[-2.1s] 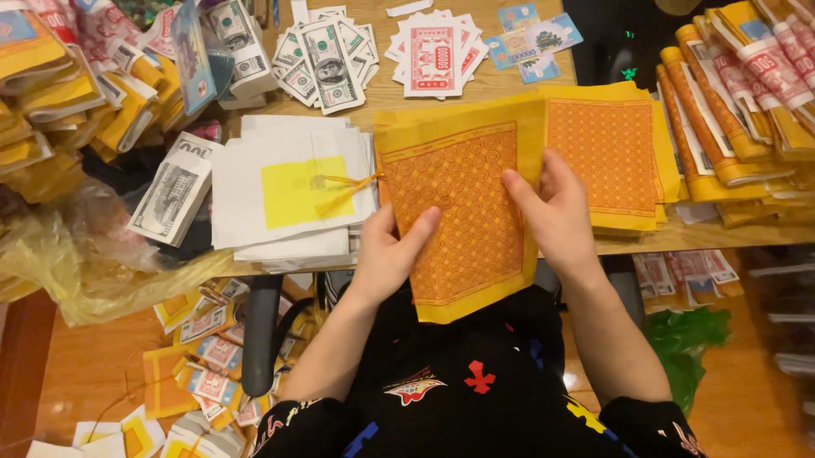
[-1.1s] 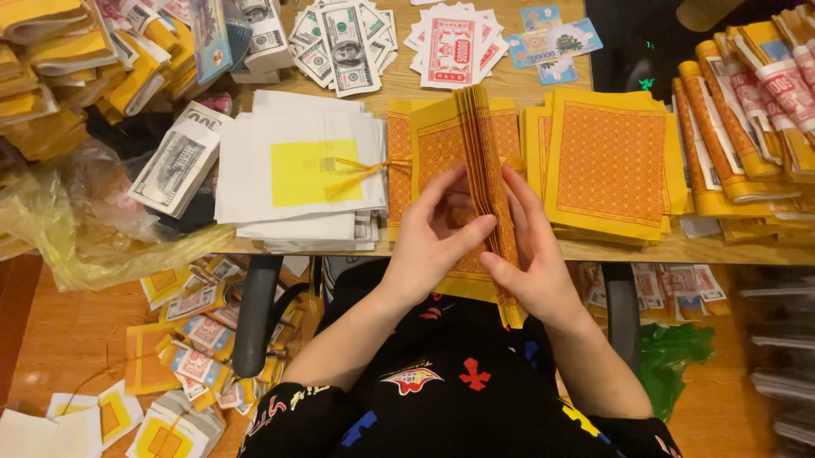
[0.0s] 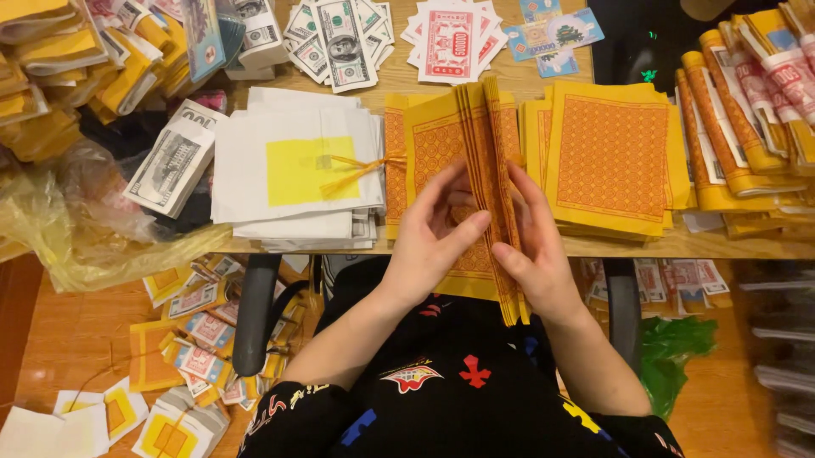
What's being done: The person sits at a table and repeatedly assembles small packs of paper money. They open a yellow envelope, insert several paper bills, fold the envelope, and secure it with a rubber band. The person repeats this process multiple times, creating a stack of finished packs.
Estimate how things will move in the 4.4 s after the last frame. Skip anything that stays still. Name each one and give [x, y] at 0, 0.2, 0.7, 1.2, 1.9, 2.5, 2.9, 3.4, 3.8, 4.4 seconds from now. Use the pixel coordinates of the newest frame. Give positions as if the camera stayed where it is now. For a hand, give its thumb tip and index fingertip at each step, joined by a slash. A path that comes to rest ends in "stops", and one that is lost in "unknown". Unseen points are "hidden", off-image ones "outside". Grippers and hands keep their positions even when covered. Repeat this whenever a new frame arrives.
yellow-orange joss paper stack: [484, 197] [479, 197] [480, 198] [479, 199] [478, 197] [477, 197] [475, 198] [460, 186] [456, 185] [388, 171]
yellow-orange joss paper stack: hidden hidden hidden hidden hidden hidden hidden hidden [578, 168] [624, 142]
left hand: [489, 219]/[466, 161] [493, 223]/[465, 161] [493, 224]/[468, 164] [491, 223]/[468, 166] [485, 223]/[462, 166] [489, 221]/[469, 163] [486, 222]/[464, 166] [484, 225]/[460, 167] [458, 206]/[444, 159] [390, 174]/[357, 131]
right hand: [488, 249]/[511, 165] [478, 253]/[502, 166] [487, 248]/[503, 166] [490, 247]/[503, 165] [482, 251]/[496, 167] [486, 252]/[497, 170] [488, 250]/[498, 167] [473, 257]/[478, 181] [641, 171]/[647, 165] [674, 182]/[656, 198]

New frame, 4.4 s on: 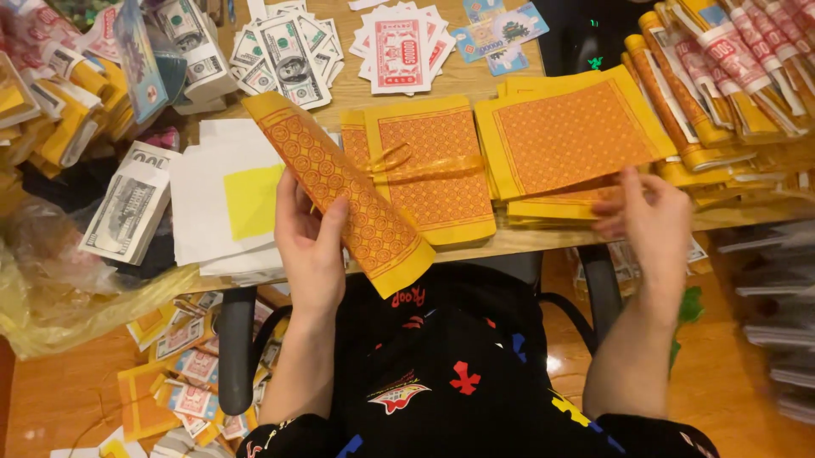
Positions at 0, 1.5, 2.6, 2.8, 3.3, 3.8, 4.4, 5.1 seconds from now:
yellow-orange joss paper stack: [341, 193] [571, 144] stops
yellow-orange joss paper stack: [430, 168] [430, 168] [414, 218] [416, 242] [447, 222] [374, 215] [393, 229] [392, 228]
left hand: [341, 198]/[302, 159] [428, 252]/[390, 193] [398, 203]/[393, 185] [396, 230]/[384, 192] [390, 225]/[345, 166] [440, 215]/[420, 181] [442, 206]/[421, 170] [448, 210]/[402, 160]
right hand: [625, 167]/[611, 183] [655, 184]/[675, 172] [447, 272]/[431, 254] [495, 249]/[487, 248] [488, 214]/[483, 184] [435, 242]/[454, 161] [444, 222]/[449, 161] [447, 224]/[454, 171]

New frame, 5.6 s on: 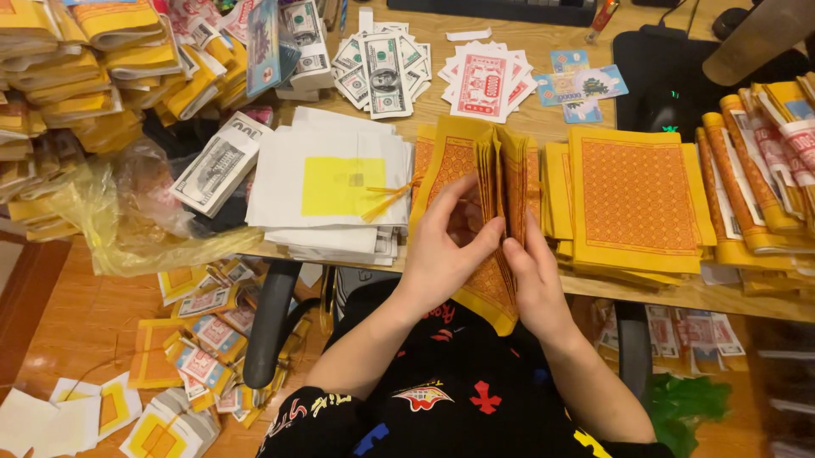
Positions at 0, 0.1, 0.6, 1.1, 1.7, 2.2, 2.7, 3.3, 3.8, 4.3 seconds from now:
yellow-orange joss paper stack: [489, 214] [489, 214] [490, 221] [483, 215] [437, 206] [439, 214] [592, 213] [633, 205] stops
yellow-orange joss paper stack: hidden hidden hidden hidden [720, 142] [637, 196] [685, 188] hidden hidden hidden
yellow-orange joss paper stack: hidden hidden hidden hidden [493, 184] [493, 184] [493, 184] [493, 184] [489, 181] [515, 196]
left hand: [501, 225]/[482, 181] [500, 226]/[481, 185] [496, 222]/[490, 187] [494, 220]/[483, 186] [415, 196]/[414, 197] [432, 197]/[433, 186] [537, 263]/[555, 225] [462, 272]/[475, 245] [464, 248]/[463, 248] [468, 268]/[474, 265]
right hand: [507, 242]/[522, 202] [513, 242]/[523, 203] [519, 239]/[531, 203] [505, 235]/[523, 192] [720, 194]/[715, 219] [662, 229]/[624, 256] [658, 228]/[665, 208] [693, 216]/[706, 207] [557, 254]/[541, 238] [504, 264]/[497, 247]

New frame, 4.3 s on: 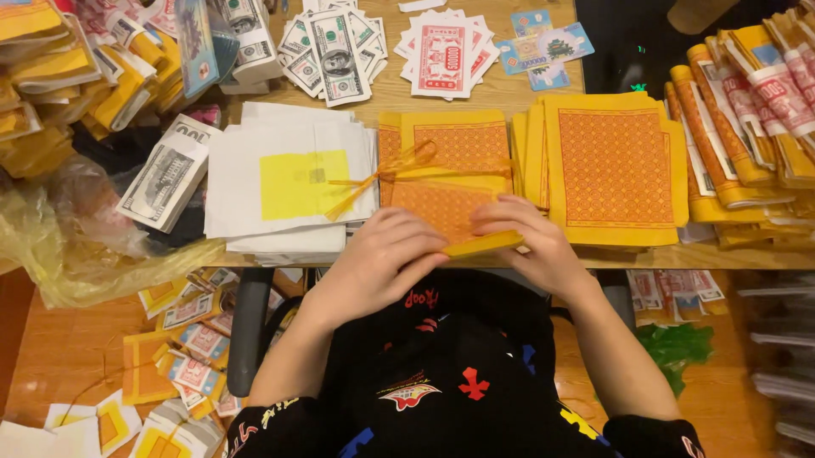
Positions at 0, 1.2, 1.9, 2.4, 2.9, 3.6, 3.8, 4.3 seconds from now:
yellow-orange joss paper stack: [446, 216] [463, 221] [458, 215] [452, 209] [449, 210] [443, 198] [392, 195] [416, 201]
yellow-orange joss paper stack: hidden hidden hidden hidden hidden [582, 175] [650, 121] [605, 159]
left hand: [442, 257]/[448, 253] [473, 231]/[467, 187] [471, 228]/[459, 180] [480, 230]/[459, 169] [466, 221]/[446, 170] [442, 213]/[442, 181] [389, 195]/[383, 175] [409, 196]/[393, 163]
right hand: [481, 247]/[473, 230] [468, 275]/[496, 165] [490, 256]/[505, 168] [484, 257]/[502, 167] [468, 256]/[491, 173] [625, 159]/[622, 201] [681, 167]/[698, 199] [647, 200]/[616, 221]

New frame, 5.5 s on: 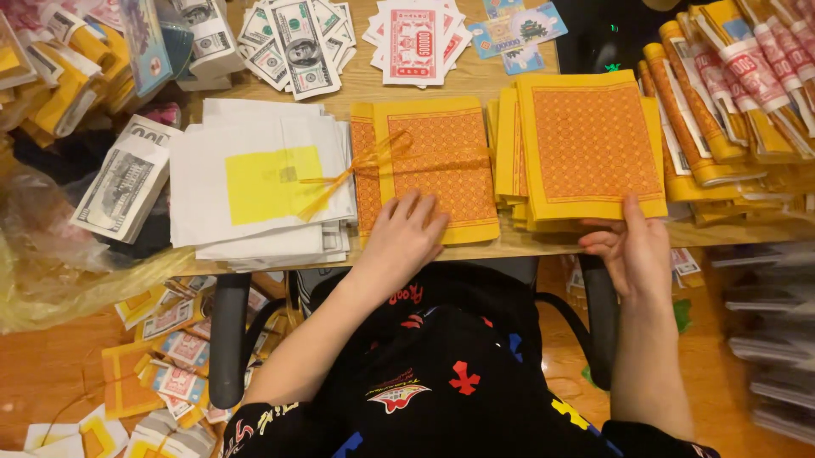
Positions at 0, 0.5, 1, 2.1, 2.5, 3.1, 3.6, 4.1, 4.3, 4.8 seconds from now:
yellow-orange joss paper stack: [436, 168] [436, 165] [459, 232] [450, 200] [445, 200] [445, 199] [445, 198] [441, 199] [440, 199] [426, 195]
left hand: [438, 249]/[441, 217] [432, 226]/[432, 228] [425, 247]/[438, 237] [465, 222]/[435, 168] [469, 224]/[435, 164] [463, 223]/[426, 163] [469, 226]/[426, 164] [460, 221]/[425, 167] [455, 224]/[423, 167] [430, 229]/[434, 211]
right hand: [629, 194]/[612, 214] [525, 263]/[511, 249] [488, 243]/[492, 224] [457, 240]/[475, 171] [466, 236]/[471, 179] [469, 235]/[480, 183] [465, 240]/[472, 184] [470, 237]/[472, 180] [463, 238]/[460, 178] [440, 257]/[458, 200]

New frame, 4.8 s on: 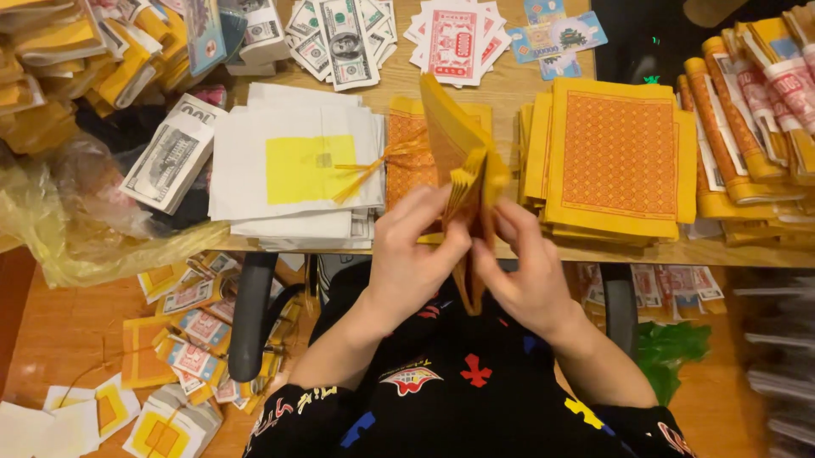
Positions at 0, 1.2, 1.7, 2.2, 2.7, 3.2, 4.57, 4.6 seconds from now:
yellow-orange joss paper stack: [461, 184] [474, 178] [610, 171] [619, 156] stops
yellow-orange joss paper stack: [492, 191] [536, 148] stops
yellow-orange joss paper stack: [410, 159] [410, 159] [410, 159] [410, 159] [410, 159] [440, 171] [675, 127] [671, 132]
yellow ribbon tie: [388, 158] [388, 158] [388, 158] [388, 158] [388, 158] [388, 158] [379, 160] [344, 194]
left hand: [463, 215]/[469, 198] [461, 192]/[428, 156] [481, 263]/[506, 219] [468, 264]/[474, 223] [450, 260]/[459, 229] [457, 237]/[470, 223] [332, 150]/[324, 137] [291, 173]/[282, 160]
right hand: [468, 247]/[491, 192] [507, 275]/[537, 230] [689, 198]/[679, 182] [687, 190]/[706, 177] [504, 245]/[498, 217] [488, 236]/[475, 214] [773, 221]/[788, 225] [771, 219]/[784, 217]

